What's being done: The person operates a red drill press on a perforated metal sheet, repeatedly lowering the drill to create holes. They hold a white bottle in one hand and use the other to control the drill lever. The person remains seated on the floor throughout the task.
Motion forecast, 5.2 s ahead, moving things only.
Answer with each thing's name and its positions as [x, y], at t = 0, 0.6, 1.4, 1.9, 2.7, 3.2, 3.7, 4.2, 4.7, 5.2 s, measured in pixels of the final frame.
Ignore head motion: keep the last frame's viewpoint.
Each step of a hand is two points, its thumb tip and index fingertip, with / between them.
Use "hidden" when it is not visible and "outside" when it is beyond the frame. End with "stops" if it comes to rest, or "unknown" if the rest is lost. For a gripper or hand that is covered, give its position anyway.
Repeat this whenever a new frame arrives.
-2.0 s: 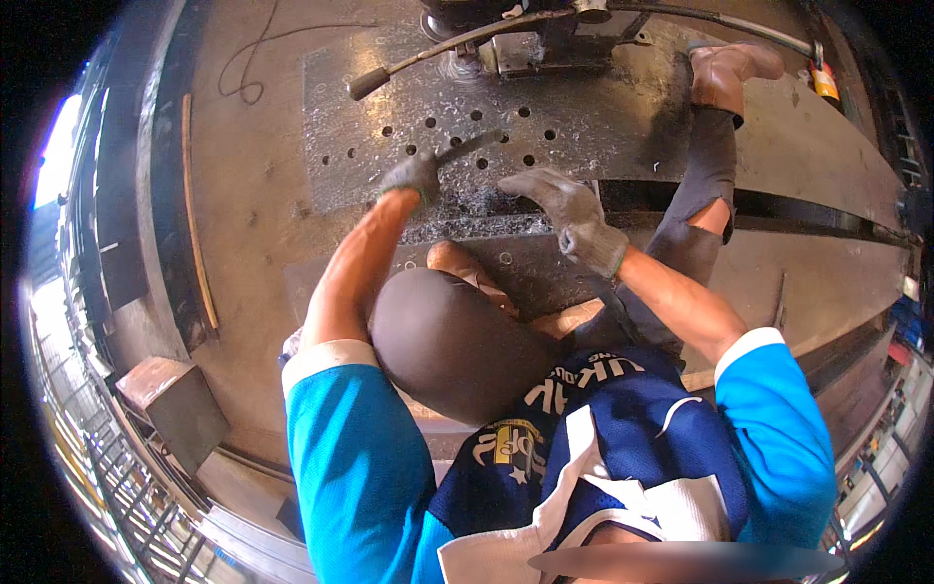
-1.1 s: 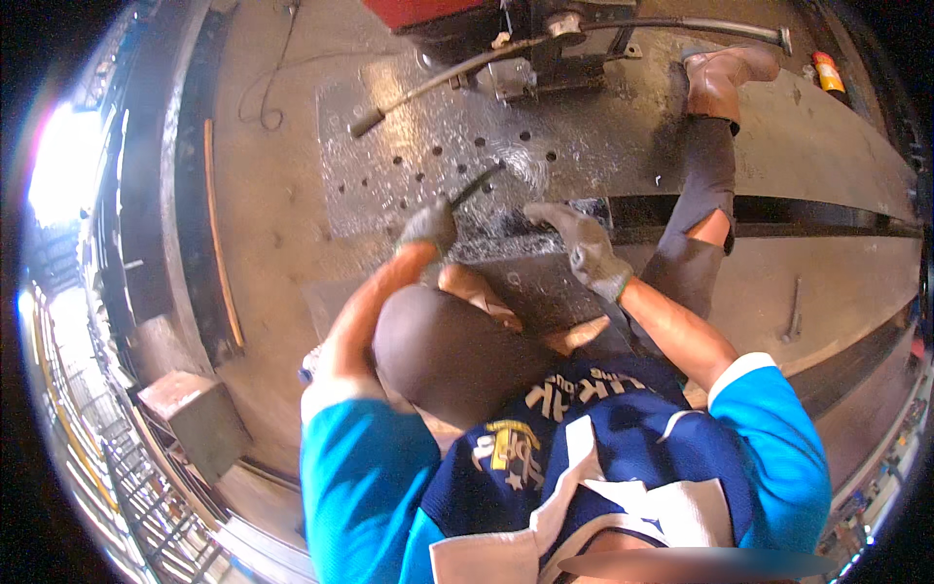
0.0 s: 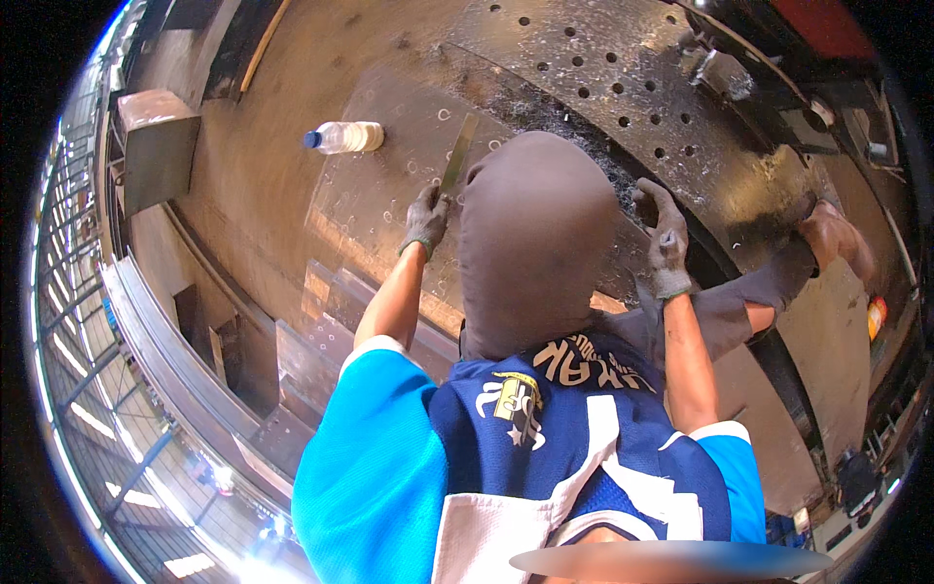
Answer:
white plastic bottle with blue cap: [347, 137] [376, 107] [725, 169] [739, 194] [737, 188] [731, 182] [739, 181] [738, 180] [731, 177] [734, 173]
drill press feed lever: [733, 42] [733, 42] [733, 42] [733, 42] [711, 45] stops
left hand: [448, 194]/[440, 187] [374, 101]/[344, 91] [709, 146]/[686, 115] [653, 21]/outside [637, 25]/[634, 12] [633, 27]/[630, 12] [635, 30]/[631, 15] stops
right hand: [651, 203]/[642, 182] [637, 209]/[625, 160] [658, 174]/[651, 153] [697, 191]/[684, 177] [709, 179]/[690, 166] [704, 173]/[684, 161] [701, 166]/[682, 154] [704, 157]/[681, 148] stops

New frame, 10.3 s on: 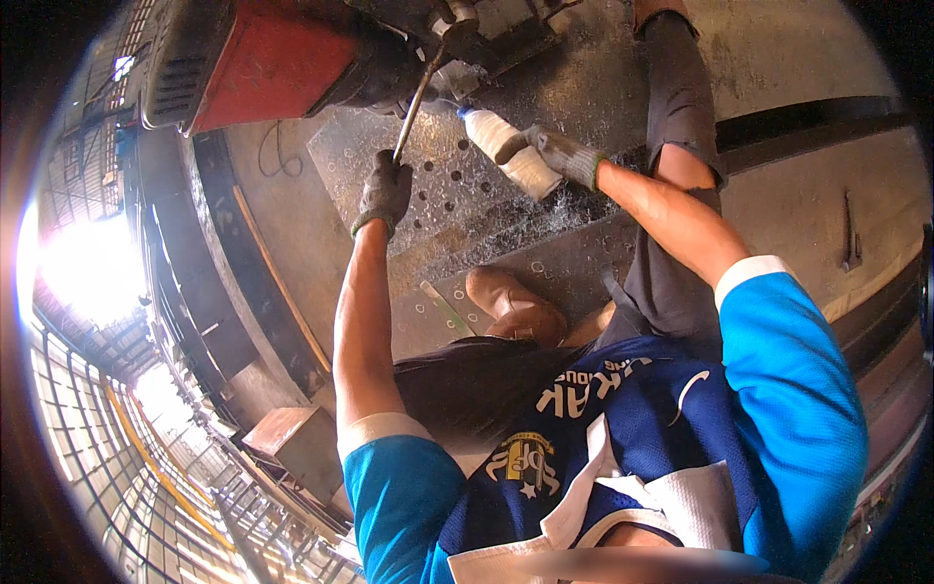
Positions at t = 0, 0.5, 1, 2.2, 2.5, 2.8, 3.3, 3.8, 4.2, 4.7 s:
left hand: [405, 167]/[392, 157] [409, 166]/[395, 156] [409, 167]/[395, 158] [413, 165]/[400, 156] [414, 164]/[401, 155] [417, 162]/[403, 153] [421, 163]/[407, 155] stops

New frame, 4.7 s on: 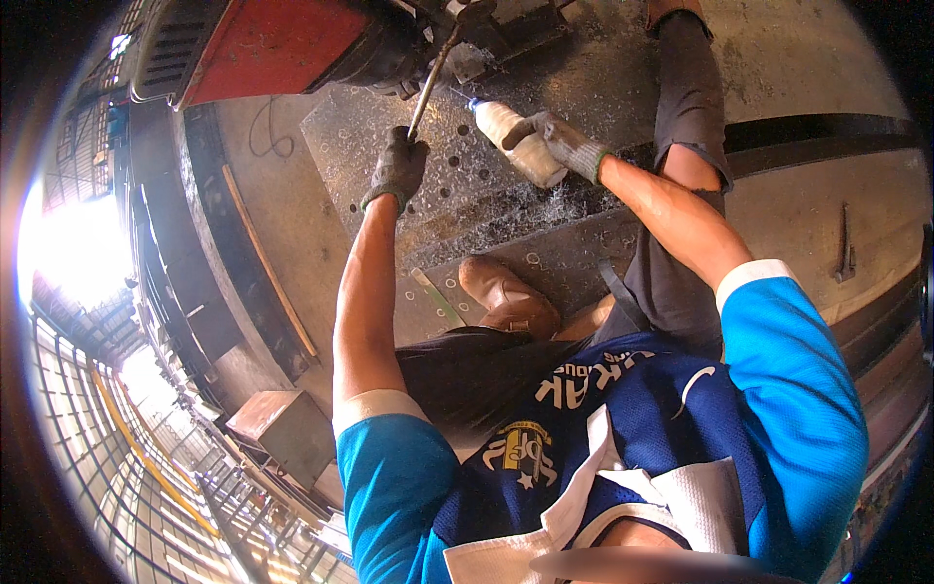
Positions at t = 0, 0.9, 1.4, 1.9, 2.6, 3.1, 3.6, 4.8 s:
drill press feed lever: [432, 80] [434, 79] [436, 79] [443, 89] [466, 63] [466, 63] [459, 72] [468, 68]
left hand: [423, 143]/[409, 137] [426, 146]/[412, 135] [428, 143]/[416, 135] [431, 139]/[421, 134] [439, 138]/[433, 129] [442, 138]/[433, 130] [442, 137]/[428, 131] [442, 135]/[438, 129]

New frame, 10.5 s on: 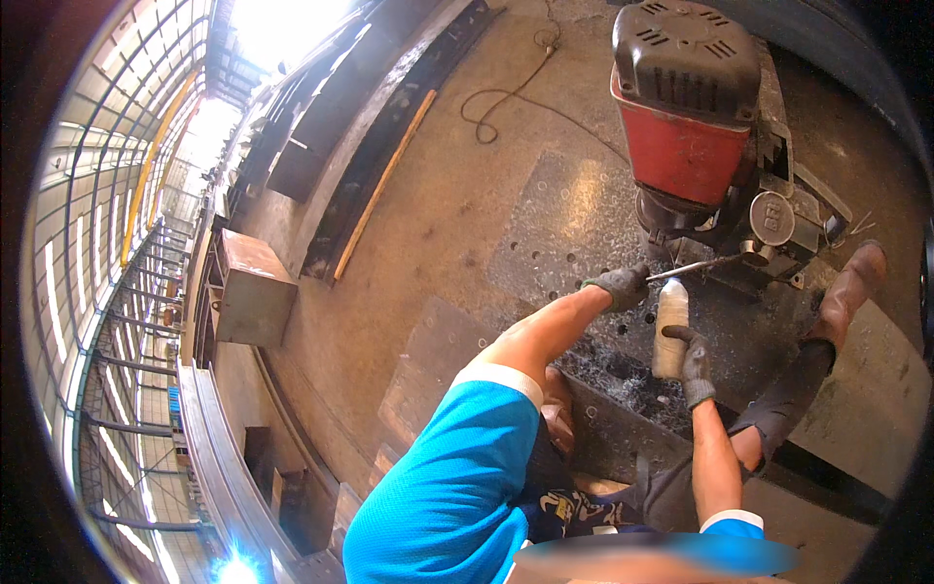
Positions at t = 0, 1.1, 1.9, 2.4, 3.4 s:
white plastic bottle with blue cap: [671, 330] [669, 331] [670, 329] [671, 327] [691, 344]
right hand: [681, 332]/[664, 331] [686, 328]/[665, 331] [681, 331]/[662, 334] [679, 334]/[664, 331] [694, 367]/[680, 354]

